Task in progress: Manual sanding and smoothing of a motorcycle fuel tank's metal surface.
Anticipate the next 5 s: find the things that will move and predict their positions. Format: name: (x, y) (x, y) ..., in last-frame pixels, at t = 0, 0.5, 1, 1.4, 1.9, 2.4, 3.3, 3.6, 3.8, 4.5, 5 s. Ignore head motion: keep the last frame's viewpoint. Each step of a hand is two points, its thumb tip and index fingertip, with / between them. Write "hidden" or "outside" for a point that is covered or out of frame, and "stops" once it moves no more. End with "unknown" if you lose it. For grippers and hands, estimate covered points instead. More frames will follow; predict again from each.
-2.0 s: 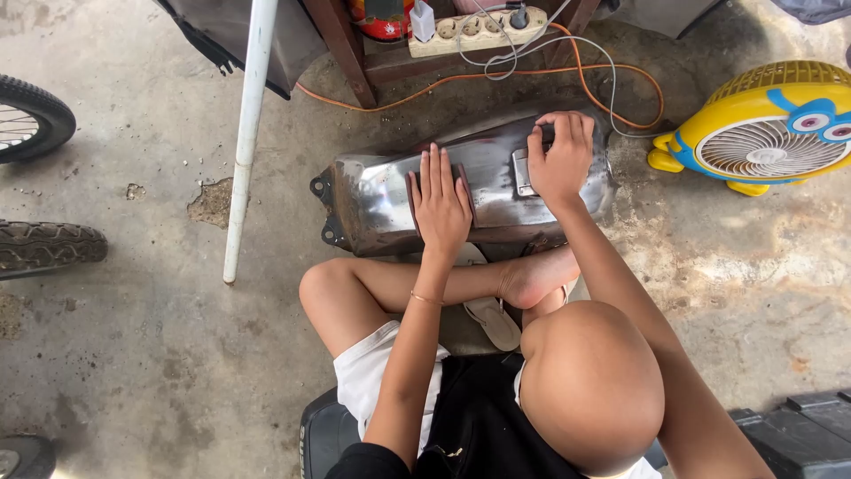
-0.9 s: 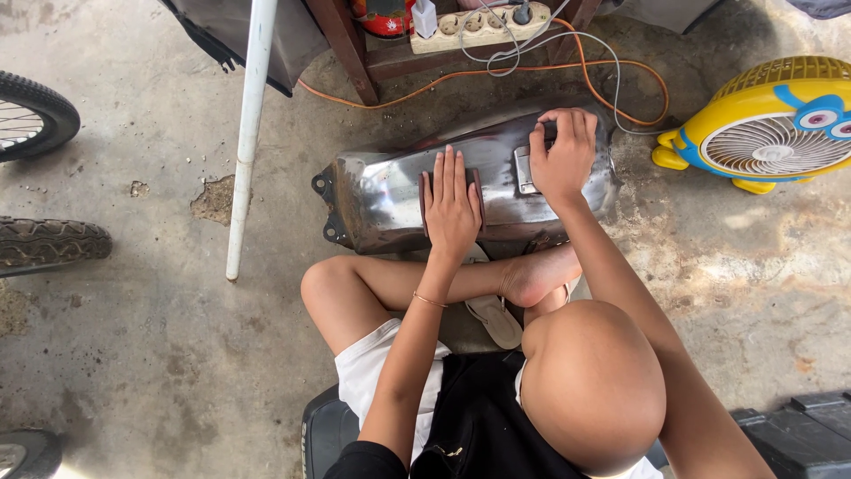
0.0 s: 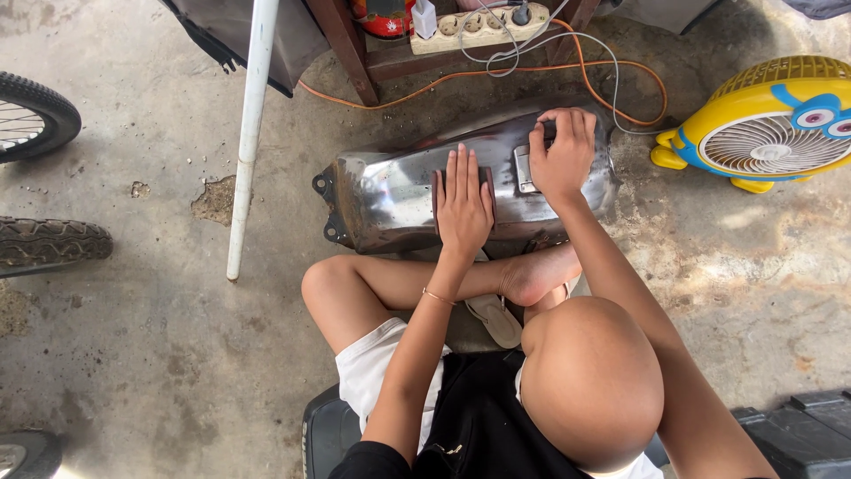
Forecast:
dark red sandpaper sheet: (464, 201) (467, 162) (472, 183) (478, 195) (479, 152) (482, 205) (481, 181) (479, 198) (476, 170) (475, 196) (469, 164)
left hand: (484, 182)/(472, 150) (489, 140)/(474, 120) (492, 163)/(480, 133) (501, 178)/(491, 145) (502, 133)/(489, 111) (506, 187)/(497, 154) (506, 163)/(500, 130) (503, 181)/(495, 149) (497, 151)/(486, 123) (497, 179)/(488, 146) (490, 144)/(477, 119)

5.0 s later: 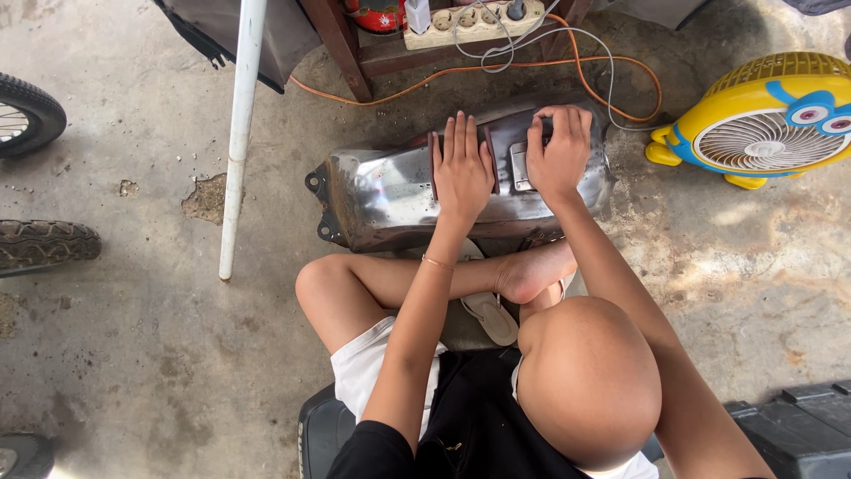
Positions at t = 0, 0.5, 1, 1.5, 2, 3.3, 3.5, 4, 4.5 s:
dark red sandpaper sheet: (463, 162) (462, 166) (461, 186) (455, 151) (455, 190) (441, 167) (436, 154) (442, 199) (444, 168)
left hand: (484, 141)/(471, 116) (481, 144)/(468, 117) (481, 167)/(469, 136) (475, 131)/(461, 111) (474, 170)/(462, 139) (461, 146)/(444, 122) (455, 131)/(440, 115) (460, 179)/(446, 148) (465, 146)/(448, 121)

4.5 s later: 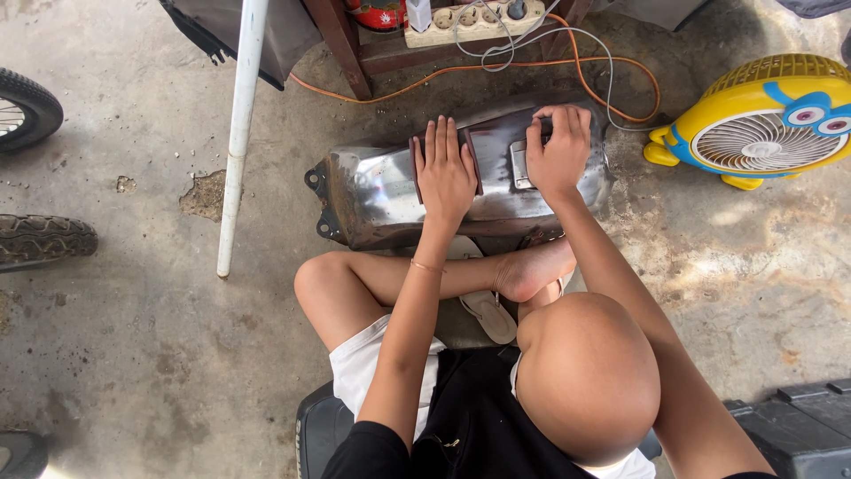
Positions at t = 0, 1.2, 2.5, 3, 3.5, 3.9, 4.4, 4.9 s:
dark red sandpaper sheet: (445, 165) (451, 149) (471, 148) (476, 191) (476, 148) (477, 162) (474, 179) (466, 151)
left hand: (467, 143)/(450, 118) (474, 127)/(459, 110) (495, 126)/(482, 108) (499, 172)/(489, 139) (501, 126)/(488, 108) (498, 141)/(486, 114) (498, 160)/(486, 129) (487, 128)/(474, 106)

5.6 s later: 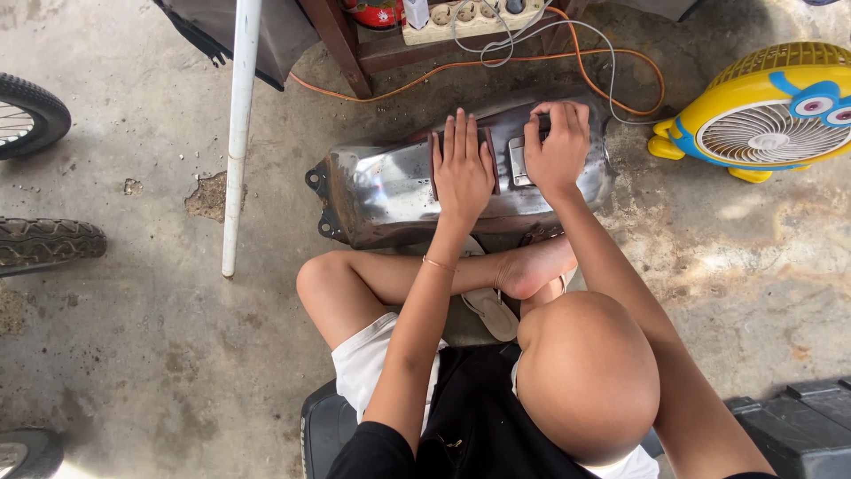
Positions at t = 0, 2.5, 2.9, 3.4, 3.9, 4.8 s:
dark red sandpaper sheet: (463, 164) (430, 161) (437, 165) (448, 153) (452, 172) (453, 146)
left hand: (484, 142)/(471, 114) (450, 137)/(433, 112) (455, 145)/(440, 118) (467, 129)/(452, 104) (471, 150)/(455, 122) (471, 124)/(457, 108)
right hand: (533, 114)/(535, 117) (418, 363)/(420, 347) (522, 338)/(530, 319) unknown

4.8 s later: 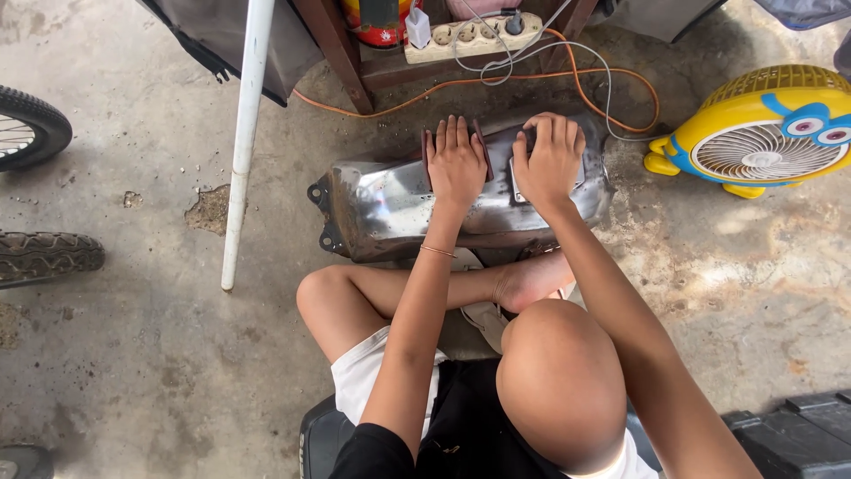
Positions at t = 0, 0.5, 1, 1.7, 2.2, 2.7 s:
dark red sandpaper sheet: (457, 156) (468, 201) (464, 150) (469, 196) (466, 150) (472, 195)
left hand: (476, 135)/(462, 119) (490, 182)/(477, 150) (485, 130)/(471, 115) (489, 177)/(477, 146) (489, 129)/(475, 115) (493, 176)/(482, 145)

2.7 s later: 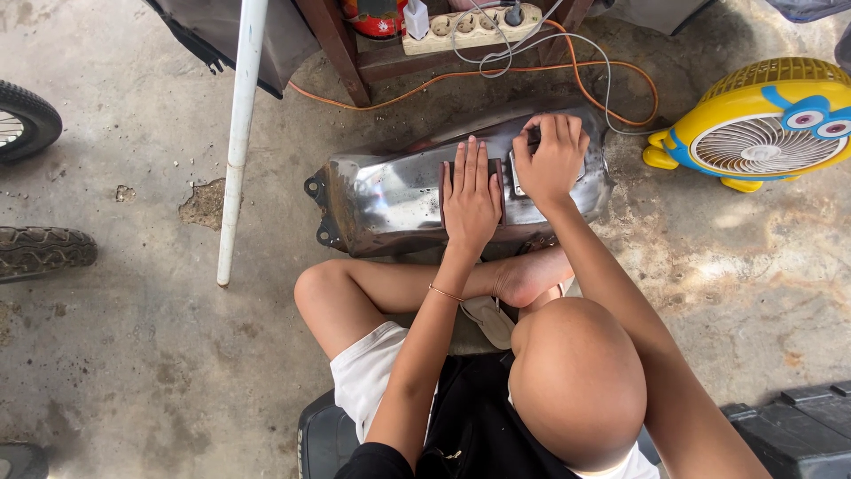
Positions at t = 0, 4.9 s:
dark red sandpaper sheet: (472, 193) (469, 171)
left hand: (493, 173)/(483, 142) (490, 150)/(476, 124)
right hand: (522, 130)/(528, 132) outside/(831, 375)

